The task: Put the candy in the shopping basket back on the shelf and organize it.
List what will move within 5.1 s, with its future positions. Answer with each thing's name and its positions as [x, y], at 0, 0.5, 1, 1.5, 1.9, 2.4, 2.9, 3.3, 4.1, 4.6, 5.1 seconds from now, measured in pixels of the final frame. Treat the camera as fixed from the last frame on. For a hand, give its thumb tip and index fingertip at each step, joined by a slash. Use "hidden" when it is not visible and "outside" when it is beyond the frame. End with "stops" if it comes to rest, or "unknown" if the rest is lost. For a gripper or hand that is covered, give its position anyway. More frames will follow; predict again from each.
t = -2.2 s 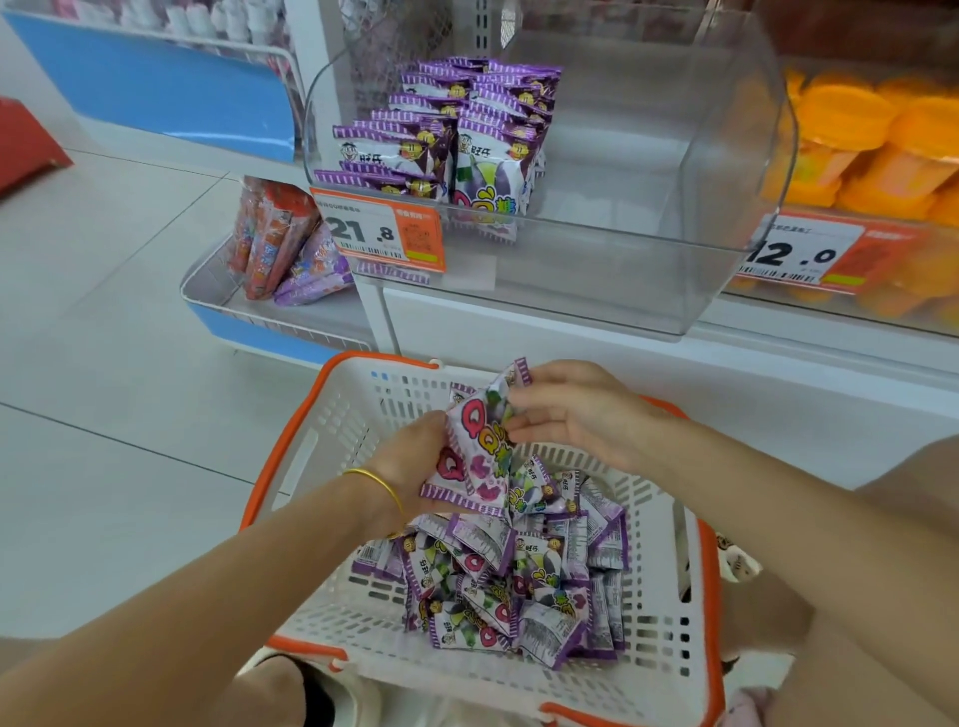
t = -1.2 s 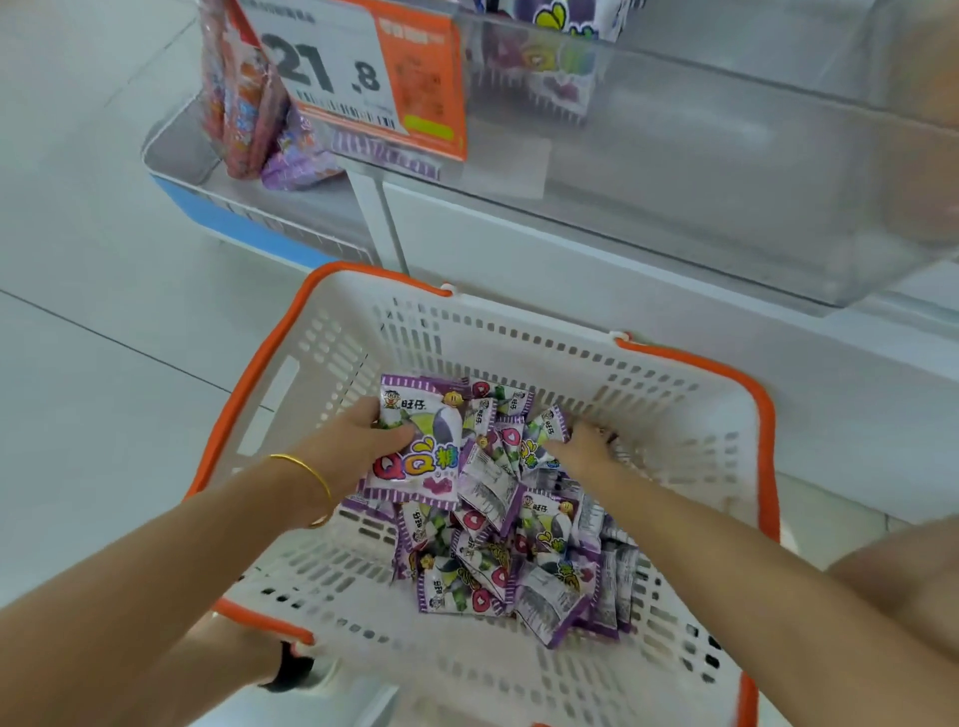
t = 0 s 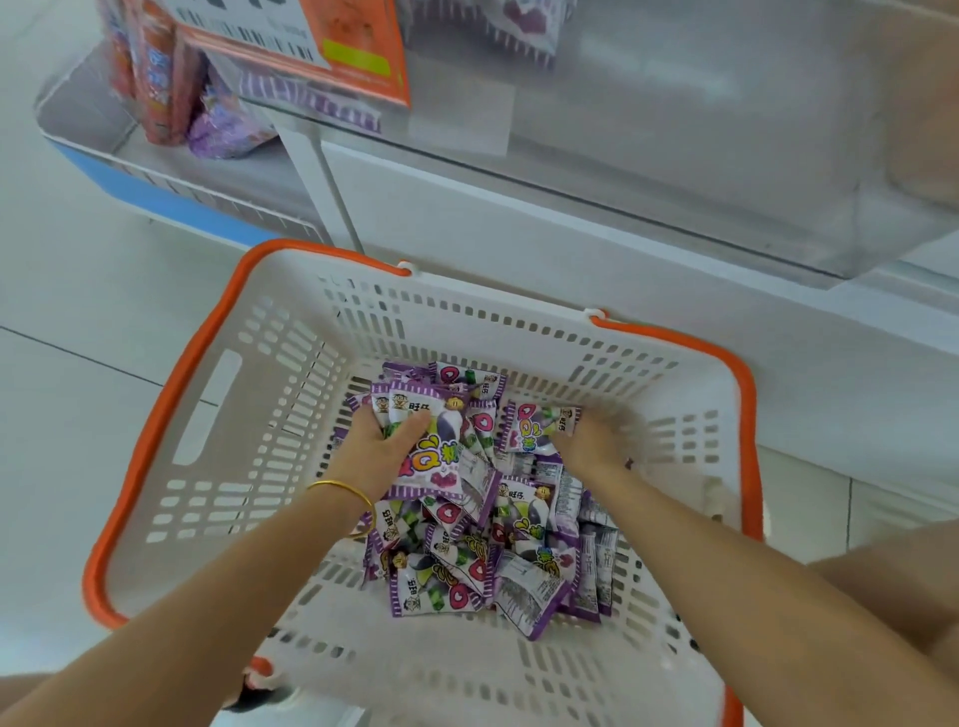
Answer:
bunch of purple QQ candy packets: [423, 439] [437, 425] [434, 417] [544, 425] hidden outside outside outside stops
purple QQ candy packet: [536, 429] [534, 430] [589, 464] hidden hidden hidden hidden hidden hidden hidden hidden
bunch of purple QQ candy packets: hidden hidden hidden hidden hidden hidden hidden hidden [555, 453] [529, 445] [496, 371]
left hand: [426, 406]/[402, 419] [439, 385]/[416, 402] [461, 338]/[413, 357] [596, 348]/[488, 296] unknown
right hand: [550, 433]/[573, 436] [554, 420]/[555, 417] [586, 363]/[568, 325] [606, 207]/[579, 168] unknown

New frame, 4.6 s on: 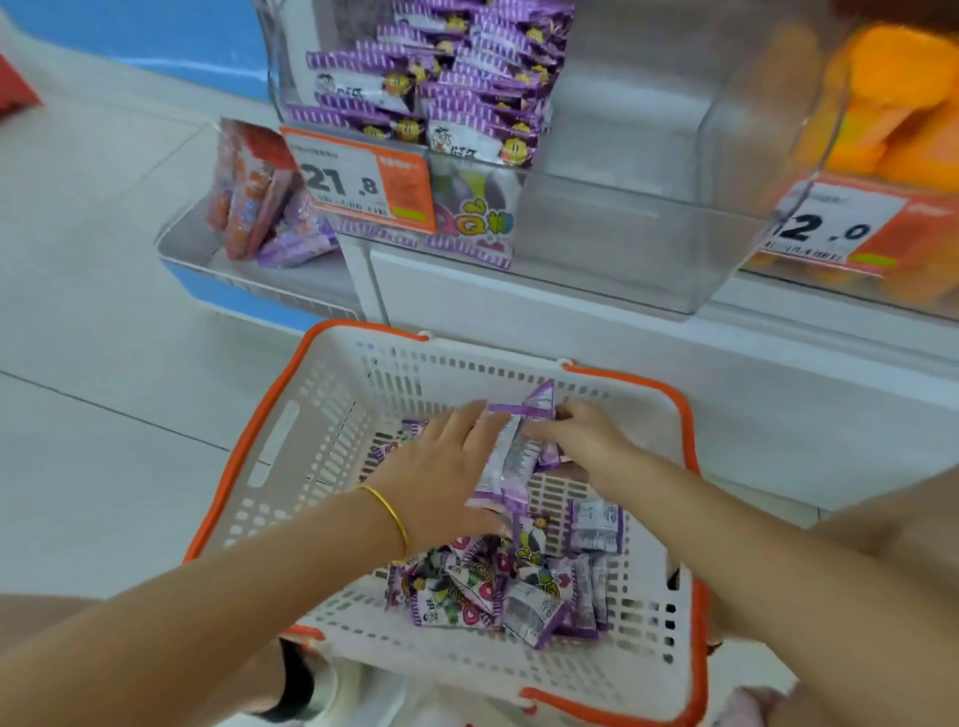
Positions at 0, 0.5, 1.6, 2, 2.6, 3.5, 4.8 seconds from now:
bunch of purple QQ candy packets: [517, 447] [487, 376] [480, 373] [501, 335] [526, 329] [514, 107] [633, 66]
left hand: [510, 508]/[509, 398] [443, 370]/[444, 355] [445, 343]/[456, 318] [427, 291]/[444, 299] [437, 301]/[460, 293] [418, 107]/[414, 120] [521, 62]/[497, 110]
right hand: [521, 430]/[527, 426] [546, 371]/[551, 348] [460, 405]/[480, 307] [548, 337]/[553, 300] [547, 324]/[542, 306] [504, 72]/[503, 69] [631, 59]/[629, 41]

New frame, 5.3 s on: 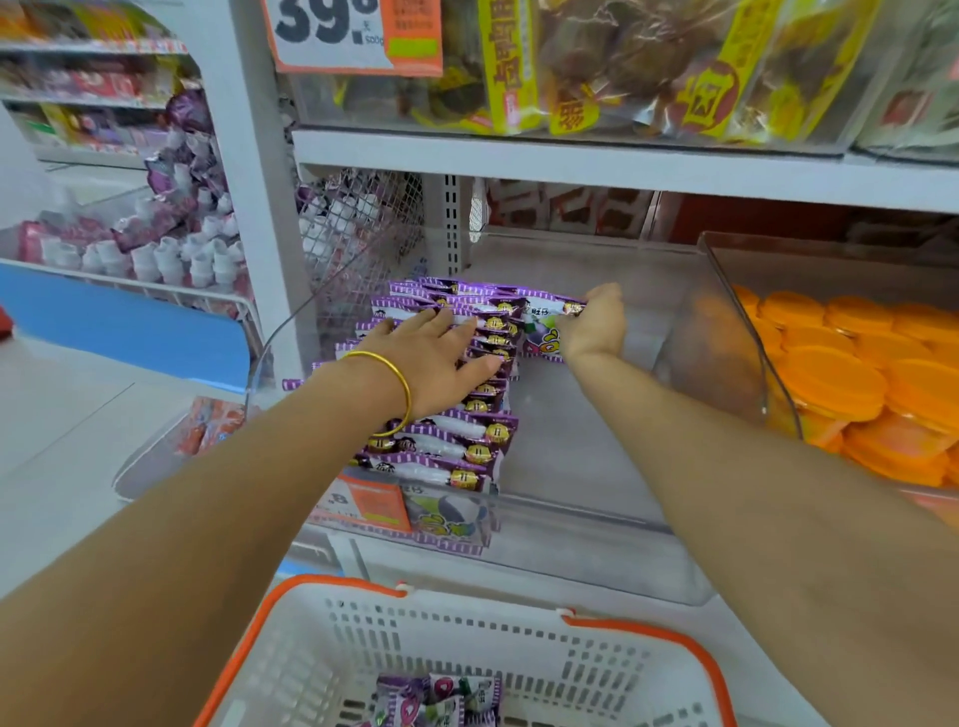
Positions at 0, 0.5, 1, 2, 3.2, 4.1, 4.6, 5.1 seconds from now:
bunch of purple QQ candy packets: hidden hidden hidden hidden [492, 698] outside outside [424, 693]
left hand: [495, 357]/[477, 314] [489, 374]/[479, 323] [478, 694]/[479, 611] outside outside outside outside [423, 726]/outside
right hand: [569, 317]/[588, 302] [573, 312]/[611, 306] [537, 604]/[533, 598] outside outside outside/[565, 709] outside outside/[568, 707]

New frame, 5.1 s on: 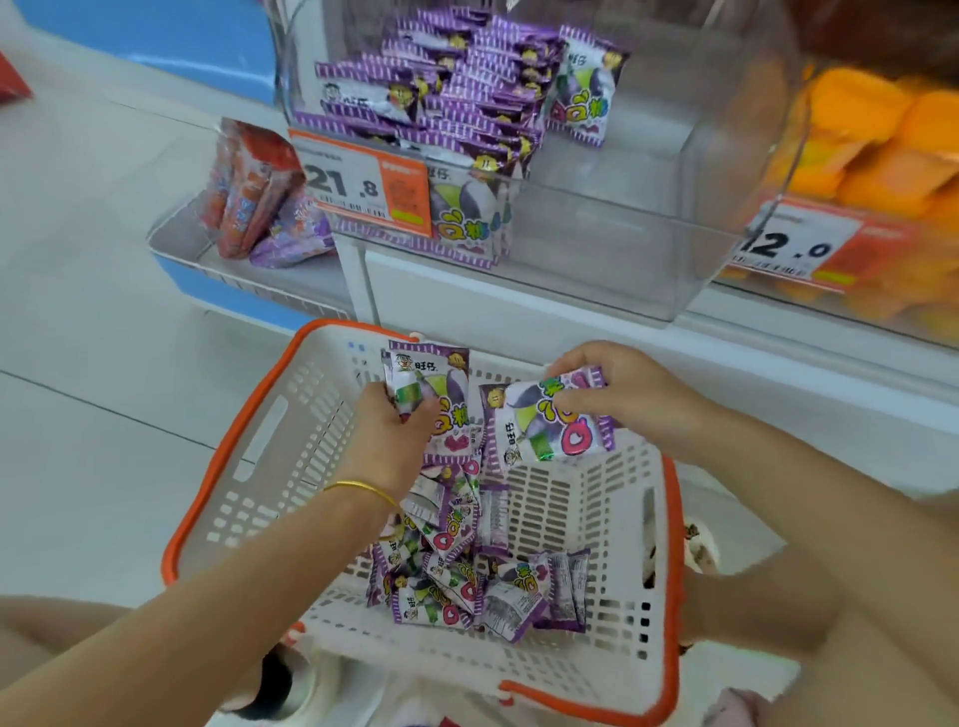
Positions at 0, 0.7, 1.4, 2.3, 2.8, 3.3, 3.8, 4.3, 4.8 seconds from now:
bunch of purple QQ candy packets: [432, 397] [488, 385] [544, 298] [591, 121] [575, 121] stops
bunch of purple QQ candy packets: hidden hidden hidden hidden hidden [563, 592] [561, 612] [535, 467] [504, 392]
left hand: [433, 383]/[422, 400] [482, 372]/[462, 365] [523, 272]/[501, 283] [477, 135]/[471, 125] [477, 136]/[477, 96] [465, 469]/[468, 446] [465, 472]/[461, 458] [497, 515]/[518, 390] [487, 405]/[475, 355]
right hand: [549, 402]/[547, 376] [497, 391]/[521, 364] [512, 293]/[505, 252] [574, 111]/[626, 103] [604, 64]/[636, 37] [517, 544]/[542, 527] [534, 571]/[535, 554] [514, 422]/[514, 403] [519, 312]/[486, 342]

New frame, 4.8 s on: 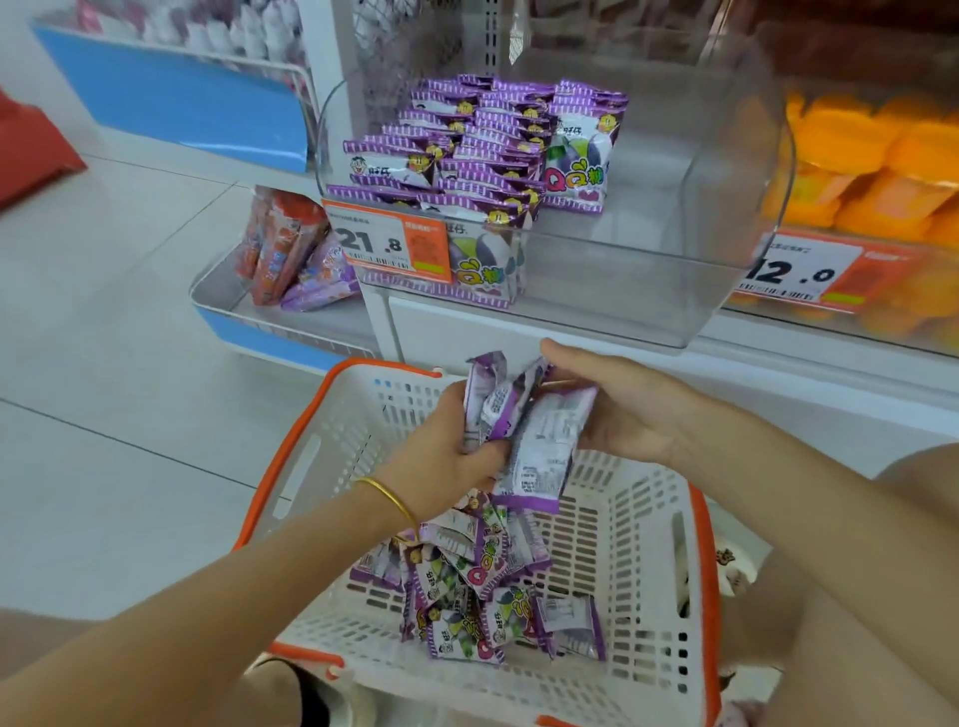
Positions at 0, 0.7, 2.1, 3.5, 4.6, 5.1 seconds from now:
bunch of purple QQ candy packets: [524, 427] [494, 403] [526, 384] [524, 372] [610, 152] [589, 179]
left hand: [509, 439]/[496, 391] [452, 402]/[464, 408] [472, 383]/[481, 377] [461, 353]/[438, 342] [474, 216]/[477, 166] [474, 209]/[475, 175]
right hand: [535, 351]/[506, 378] [566, 348]/[549, 314] [544, 383]/[533, 355] [537, 384]/[528, 353] [579, 141]/[617, 143] [560, 194]/[597, 169]

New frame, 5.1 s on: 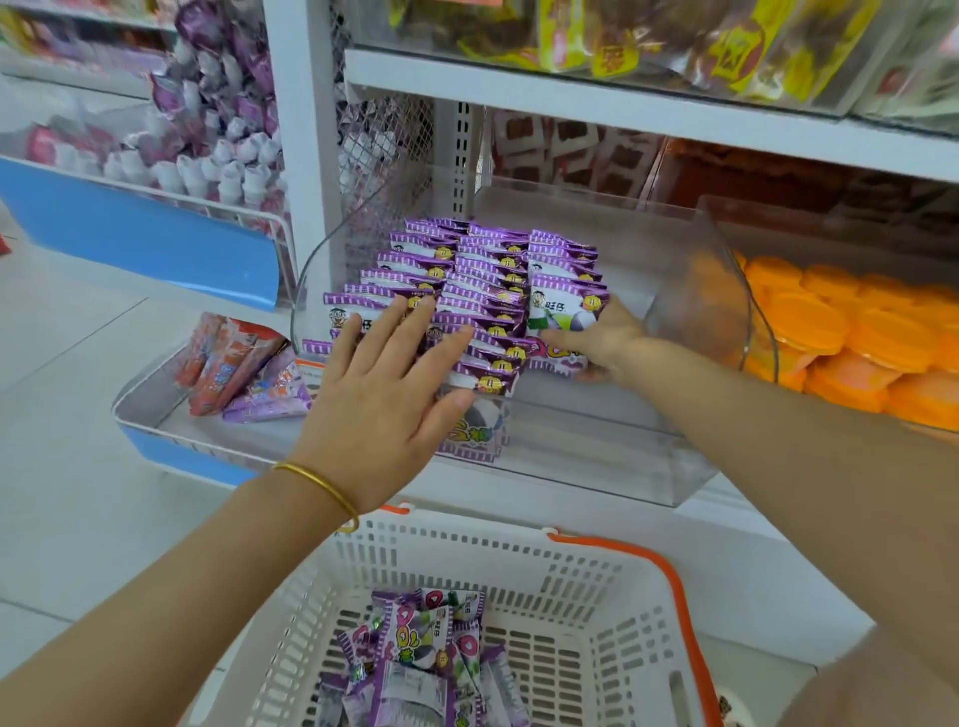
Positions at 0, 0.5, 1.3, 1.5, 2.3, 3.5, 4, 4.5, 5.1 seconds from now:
bunch of purple QQ candy packets: hidden hidden outside outside [505, 659] [471, 624] [488, 650] [507, 677] [380, 677]
left hand: [467, 380]/[461, 332] [463, 379]/[455, 317] [422, 683]/[430, 631] [426, 682]/[431, 639] [446, 664]/[420, 615] [460, 630]/[459, 583] [466, 605]/[475, 582] [424, 589]/[461, 597] [403, 636]/[373, 627]
right hand: [538, 335]/[571, 309] [571, 322]/[589, 301] outside outside [509, 660]/[490, 625] [523, 588]/[516, 552] [506, 603]/[535, 607] [505, 613]/[511, 592] [469, 625]/[476, 655]

